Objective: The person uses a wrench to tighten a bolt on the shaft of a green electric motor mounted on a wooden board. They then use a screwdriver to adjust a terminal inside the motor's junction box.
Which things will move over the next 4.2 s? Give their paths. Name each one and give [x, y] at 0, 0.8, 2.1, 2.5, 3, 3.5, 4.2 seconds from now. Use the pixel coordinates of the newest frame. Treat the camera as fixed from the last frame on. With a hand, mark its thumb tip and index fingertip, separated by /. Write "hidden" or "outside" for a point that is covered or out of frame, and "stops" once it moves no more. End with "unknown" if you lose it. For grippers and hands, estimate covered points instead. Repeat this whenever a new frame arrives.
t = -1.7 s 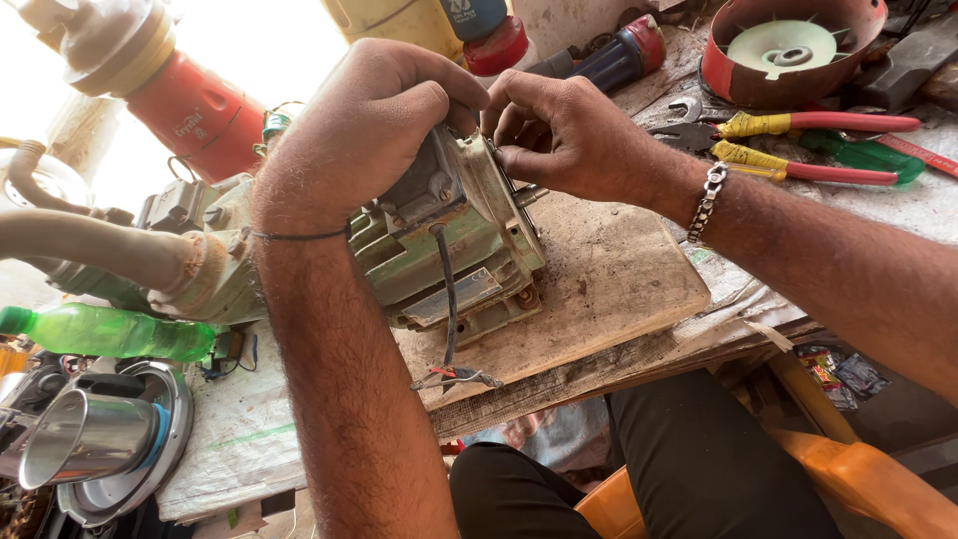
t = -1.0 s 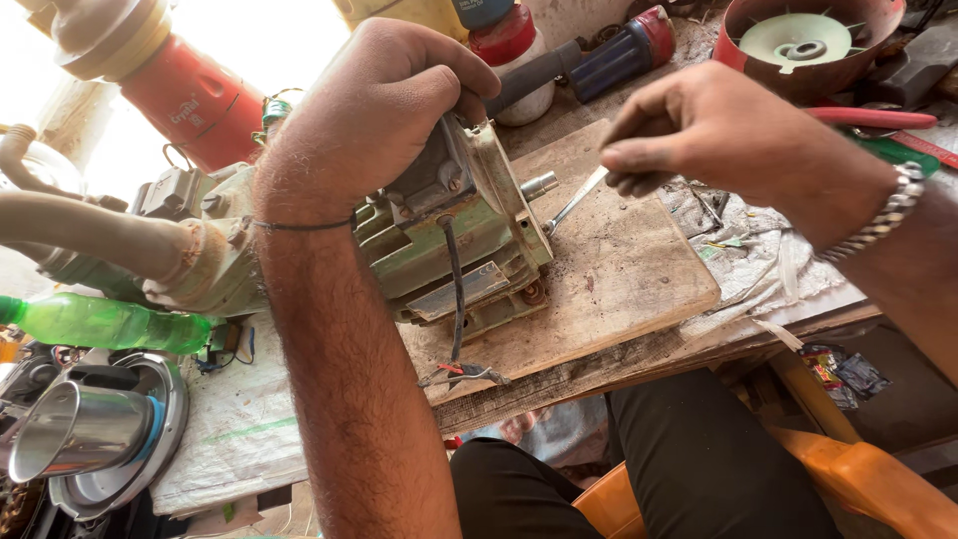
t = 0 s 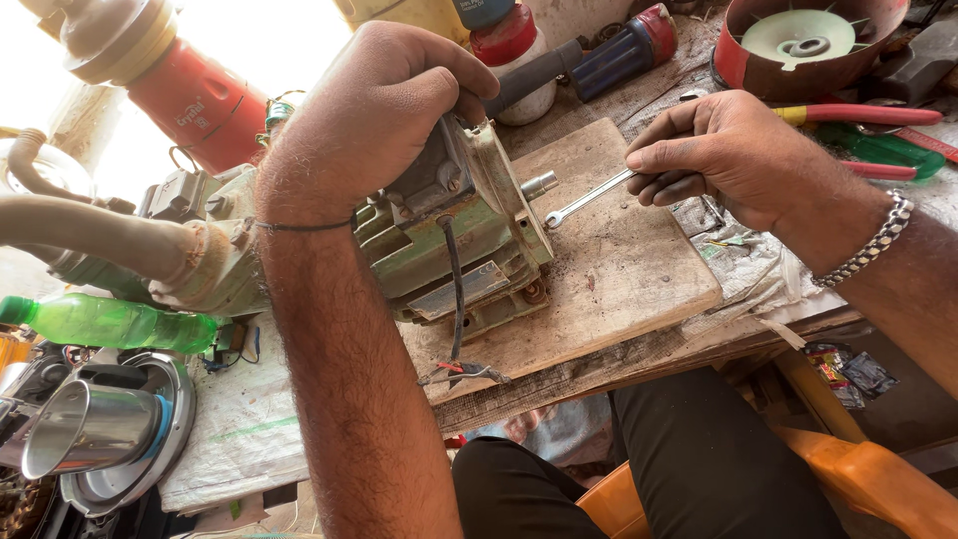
small silver wrench: [594, 195] [596, 211] [596, 204] hidden hidden hidden [603, 217]
right hand: [642, 156]/[633, 154] [635, 207]/[629, 200] [630, 207]/[638, 192] [663, 184]/[656, 166] [563, 235]/[551, 217] [561, 244]/[553, 230] [580, 180]/[602, 167]

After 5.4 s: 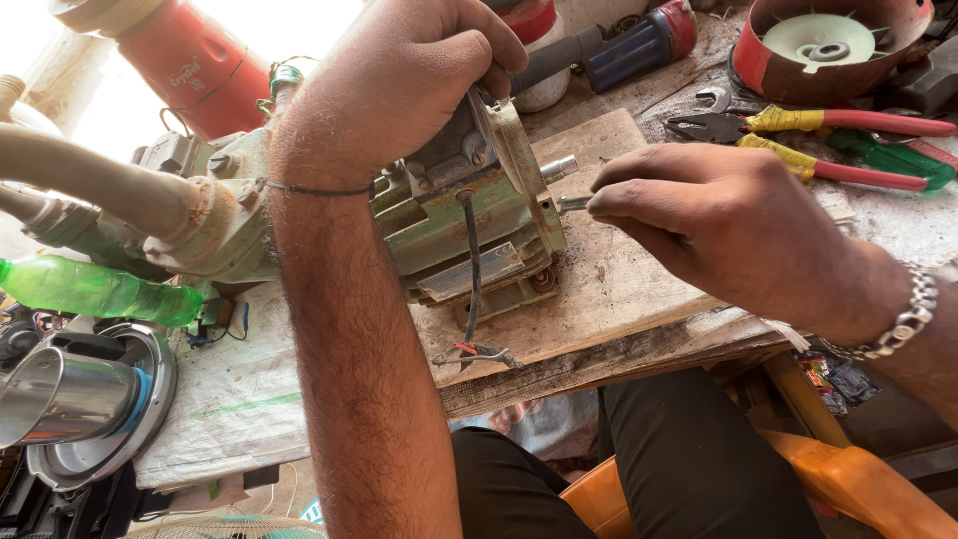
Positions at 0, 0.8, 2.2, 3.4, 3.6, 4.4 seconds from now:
small silver wrench: [584, 202] [578, 250] [587, 199] [620, 255] [621, 214] [572, 171]
left hand: [481, 48]/[521, 64] [487, 55]/[522, 72] [483, 48]/[523, 64] [501, 44]/[525, 58] [496, 43]/[531, 53] [495, 50]/[530, 52]
right hand: [611, 232]/[602, 204] [604, 292]/[579, 264] [596, 183]/[603, 155] [646, 320]/[639, 286] [656, 262]/[652, 230] [588, 227]/[585, 199]

